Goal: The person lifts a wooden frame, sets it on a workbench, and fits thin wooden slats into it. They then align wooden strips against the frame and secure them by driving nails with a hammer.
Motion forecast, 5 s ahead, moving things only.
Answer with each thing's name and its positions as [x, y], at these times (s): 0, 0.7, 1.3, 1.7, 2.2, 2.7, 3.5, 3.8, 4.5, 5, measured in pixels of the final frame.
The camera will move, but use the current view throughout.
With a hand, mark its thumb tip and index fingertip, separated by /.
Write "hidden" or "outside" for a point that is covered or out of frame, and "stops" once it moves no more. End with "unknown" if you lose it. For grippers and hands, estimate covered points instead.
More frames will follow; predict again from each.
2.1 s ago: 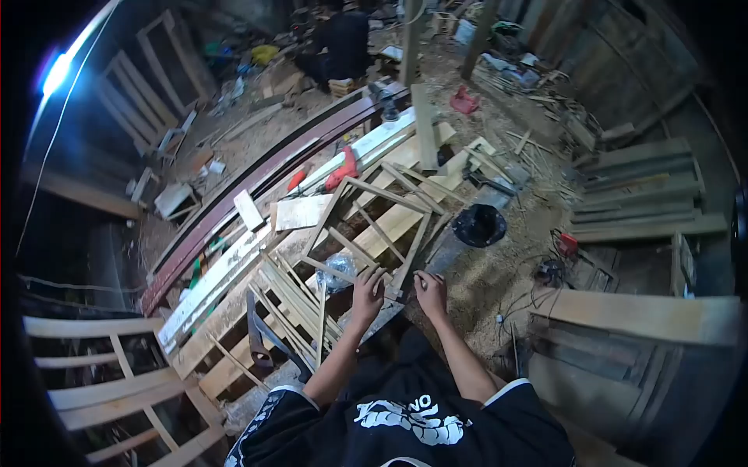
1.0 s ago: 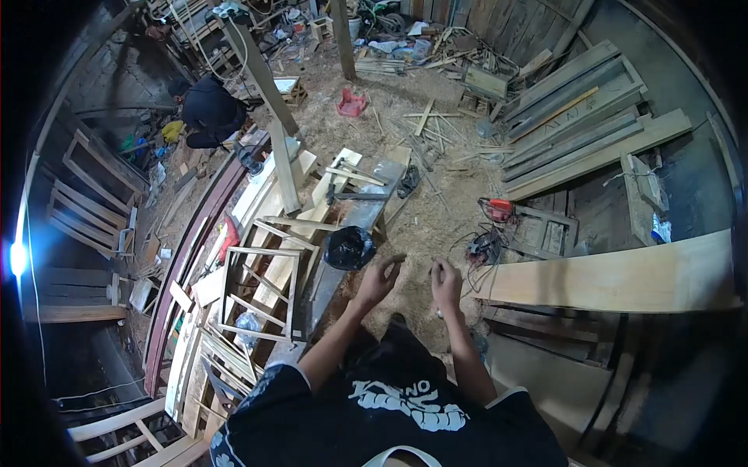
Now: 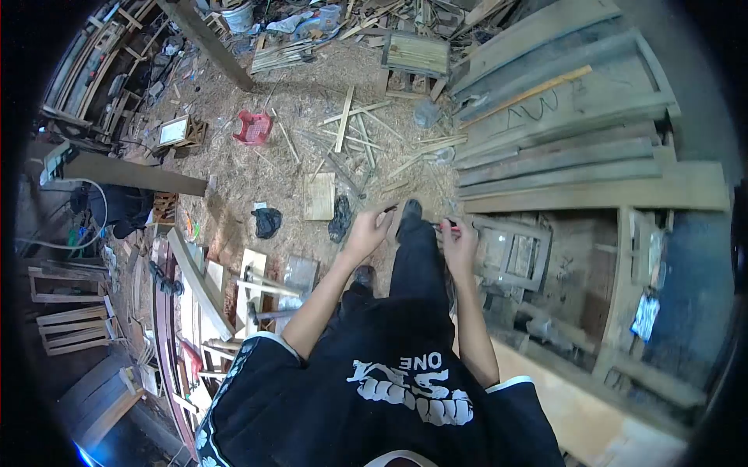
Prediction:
square bamboo-slat stool: [416, 55] [416, 55] [416, 54] [413, 56] [390, 45] [272, 193] [376, 411] [383, 449] [346, 466] [346, 430]
left hand: [392, 214]/[395, 203] [418, 62]/[418, 59] [400, 61]/[388, 48] [392, 52]/[380, 54] [360, 56]/[342, 60] [278, 266]/[269, 284] [436, 428]/[446, 430] [431, 462]/[442, 461] outside [356, 447]/[357, 453]
right hand: [445, 222]/[447, 218] [449, 61]/[452, 65] [438, 61]/[442, 63] [448, 63]/[449, 67] [442, 42]/[443, 46] [322, 120]/[331, 119] [316, 378]/[315, 370] [328, 437]/[328, 428] [332, 454]/[333, 448] [351, 421]/[351, 416]

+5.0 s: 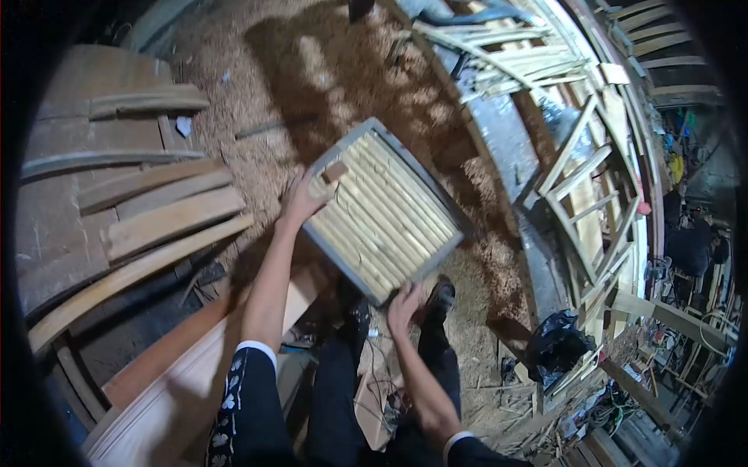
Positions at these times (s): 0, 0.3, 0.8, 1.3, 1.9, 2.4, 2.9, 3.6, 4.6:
square bamboo-slat stool: [378, 211] [377, 218] [363, 222] [348, 230] [433, 173] stops
left hand: [335, 199]/[313, 170] [363, 250]/[337, 225] [350, 260]/[322, 240] [340, 276]/[321, 252] [613, 275]/[618, 237] [613, 213]/[618, 195] [553, 174]/[574, 172] [555, 172]/[575, 177] [505, 184]/[521, 181]
right hand: [408, 282]/[410, 280] [442, 252]/[446, 247] [426, 232]/[428, 231] [407, 263]/[412, 260] [624, 317]/[627, 313] [634, 280]/[633, 277] [582, 198]/[581, 199] [585, 199]/[583, 200] [550, 196]/[554, 195]

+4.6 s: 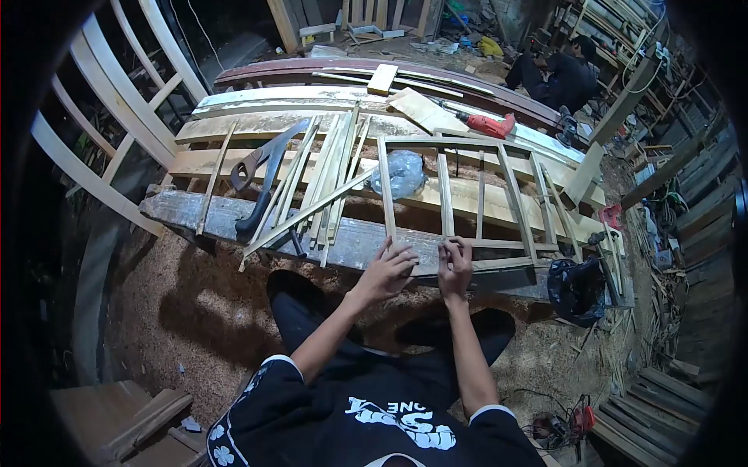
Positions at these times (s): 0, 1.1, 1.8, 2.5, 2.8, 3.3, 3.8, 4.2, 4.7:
rectangular wooden frame: [453, 204] [443, 199] stops
thin pale wooden slat: [310, 210] [310, 210] [310, 210] [310, 210] [310, 210] [310, 210] [314, 224] [380, 204] [417, 257]
left hand: [409, 278]/[415, 263] [378, 266]/[382, 244] [375, 266]/[379, 252] [380, 271]/[375, 249] [384, 269]/[377, 255] [360, 248]/[353, 228] [312, 231]/[312, 218] [353, 249]/[353, 232] [408, 258]/[410, 247]
right hand: [442, 245]/[444, 241] [407, 247]/[410, 241] [409, 249]/[411, 246] [434, 241]/[438, 238] [433, 240]/[438, 236] [407, 254]/[410, 251] [398, 249]/[402, 247] [402, 250]/[406, 247] [435, 246]/[438, 242]

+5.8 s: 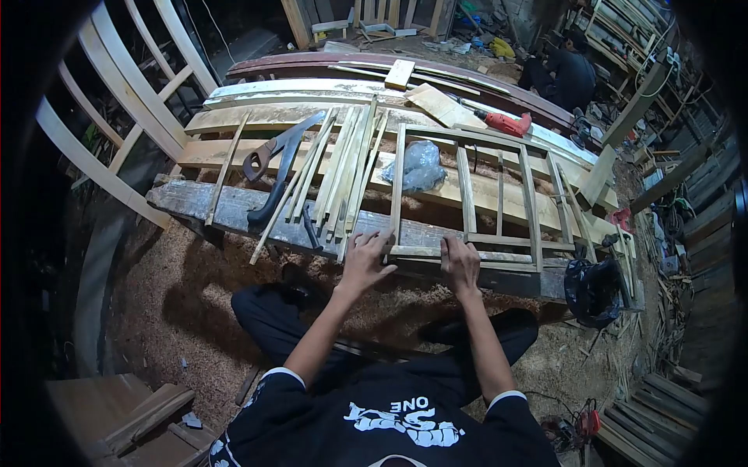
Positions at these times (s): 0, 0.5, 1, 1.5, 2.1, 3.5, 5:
rectangular wooden frame: [464, 196] [458, 194] [460, 190] [436, 195] [424, 177] [405, 158] [407, 139]
thin pale wooden slat: [462, 255] [455, 244] [460, 242] [428, 246] [464, 206] [423, 74] [493, 216]
left hand: [392, 265]/[392, 227] [390, 246]/[391, 216] [369, 241]/[366, 221] [334, 242]/[341, 228] [338, 206]/[342, 188] [247, 120]/[245, 98] [429, 185]/[416, 133]
right hand: [444, 242]/[446, 242] [454, 226]/[455, 227] [444, 215]/[449, 211] [413, 214]/[417, 208] [492, 186]/[492, 186] [458, 52]/[465, 57] [523, 221]/[515, 222]

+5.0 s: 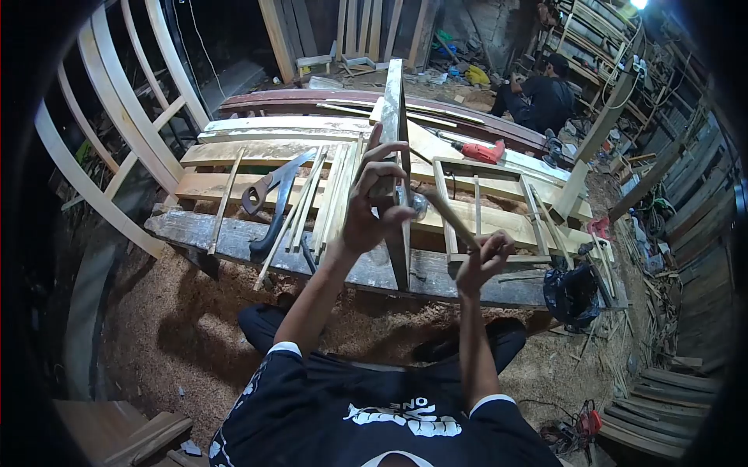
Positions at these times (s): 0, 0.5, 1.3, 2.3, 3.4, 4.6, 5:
rectangular wooden frame: [395, 175] [433, 182] [544, 150] [646, 396] [544, 388] [553, 387] [552, 379]
thin pale wooden slat: [467, 233] [497, 237] [568, 232] [632, 405] [541, 416] [530, 437] [527, 433]
left hand: [416, 212]/[405, 174] [444, 211]/[446, 193] [497, 212]/[485, 199] [626, 395]/[633, 390] [509, 383]/[524, 376] [531, 394]/[538, 384] [524, 390]/[531, 380]
right hand: [494, 236]/[488, 238] [522, 240]/[515, 242] [593, 249]/[583, 249] [635, 421]/[632, 417] [552, 417]/[548, 418] [541, 432]/[541, 432] [539, 428]/[538, 427]

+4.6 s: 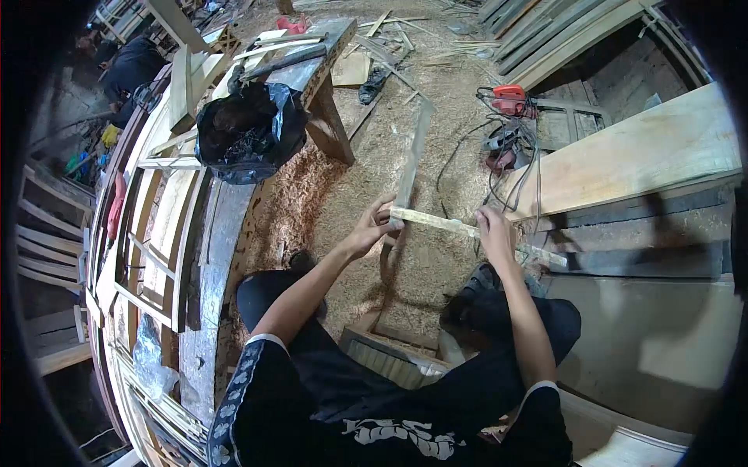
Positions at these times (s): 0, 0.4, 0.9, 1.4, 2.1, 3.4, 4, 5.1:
rectangular wooden frame: [409, 175] [397, 172] [396, 174] [401, 174] [402, 176] [397, 179] [397, 177] [392, 174]
left hand: [403, 222]/[397, 196] [395, 227]/[387, 204] [388, 221]/[389, 211] [391, 228]/[390, 228] [395, 233]/[395, 234] [393, 233]/[395, 235] [393, 235]/[395, 235] [393, 244]/[393, 231]
right hand: [480, 213]/[481, 210] [472, 212]/[470, 211] [469, 218]/[467, 217] [470, 220]/[471, 220] [418, 219]/[417, 215] [406, 232]/[408, 228] [406, 236]/[405, 232] [398, 238]/[398, 234]

